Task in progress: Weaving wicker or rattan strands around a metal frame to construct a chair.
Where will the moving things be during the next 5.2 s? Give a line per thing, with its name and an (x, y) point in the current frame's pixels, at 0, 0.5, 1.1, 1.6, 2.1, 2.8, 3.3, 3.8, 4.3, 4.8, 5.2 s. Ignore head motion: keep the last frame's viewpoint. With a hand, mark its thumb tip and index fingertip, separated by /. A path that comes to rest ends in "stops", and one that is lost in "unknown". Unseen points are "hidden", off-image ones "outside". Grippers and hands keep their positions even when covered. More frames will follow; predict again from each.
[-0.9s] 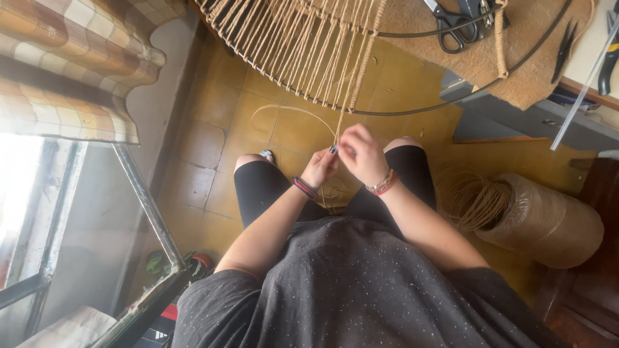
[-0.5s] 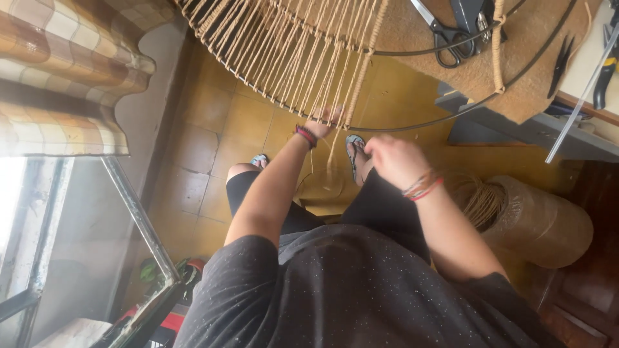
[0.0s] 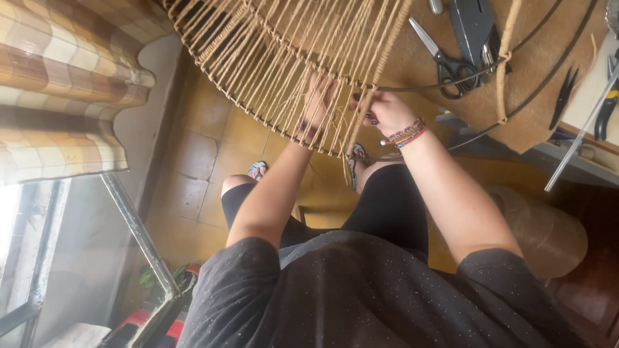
long tan wicker strand: (346, 126) (297, 165) (370, 65) (374, 49) (393, 68) (390, 211) (344, 159) (362, 175) (334, 201) (330, 206) (330, 210)
left hand: (334, 89)/(331, 89) (327, 187)/(325, 186) (359, 76)/(358, 80) (375, 63)/(368, 60) (388, 91)/(383, 92) (336, 188)/(341, 193) (355, 172)/(344, 175) (335, 173)/(349, 179) (341, 172)/(349, 182) (342, 177)/(344, 187) (340, 175)/(345, 186)
right hand: (360, 101)/(354, 104) (382, 38)/(375, 51) (382, 27)/(378, 42) (380, 32)/(363, 27) (377, 137)/(378, 137) (411, 201)/(393, 194) (387, 174)/(371, 158) (354, 229)/(354, 227) (357, 223)/(356, 227) stops

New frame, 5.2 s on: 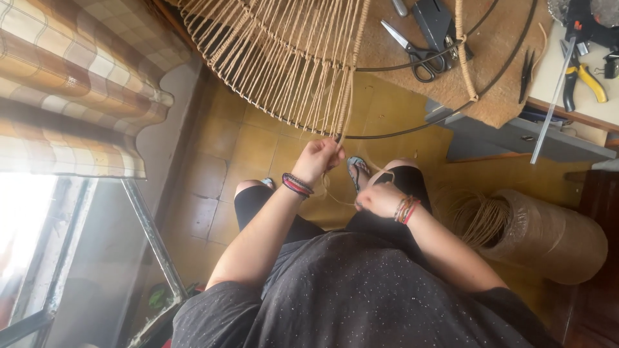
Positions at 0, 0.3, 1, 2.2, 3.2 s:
long tan wicker strand: (331, 184) (345, 155) (369, 108) (343, 109) (347, 96)
left hand: (337, 146)/(343, 157) (342, 149)/(345, 149) (323, 148)/(327, 121) (326, 136)/(332, 123) (349, 136)/(354, 129)
right hand: (361, 195)/(357, 198) (369, 171)/(363, 168) (367, 157)/(347, 142) (341, 109)/(342, 106) (351, 58)/(343, 55)

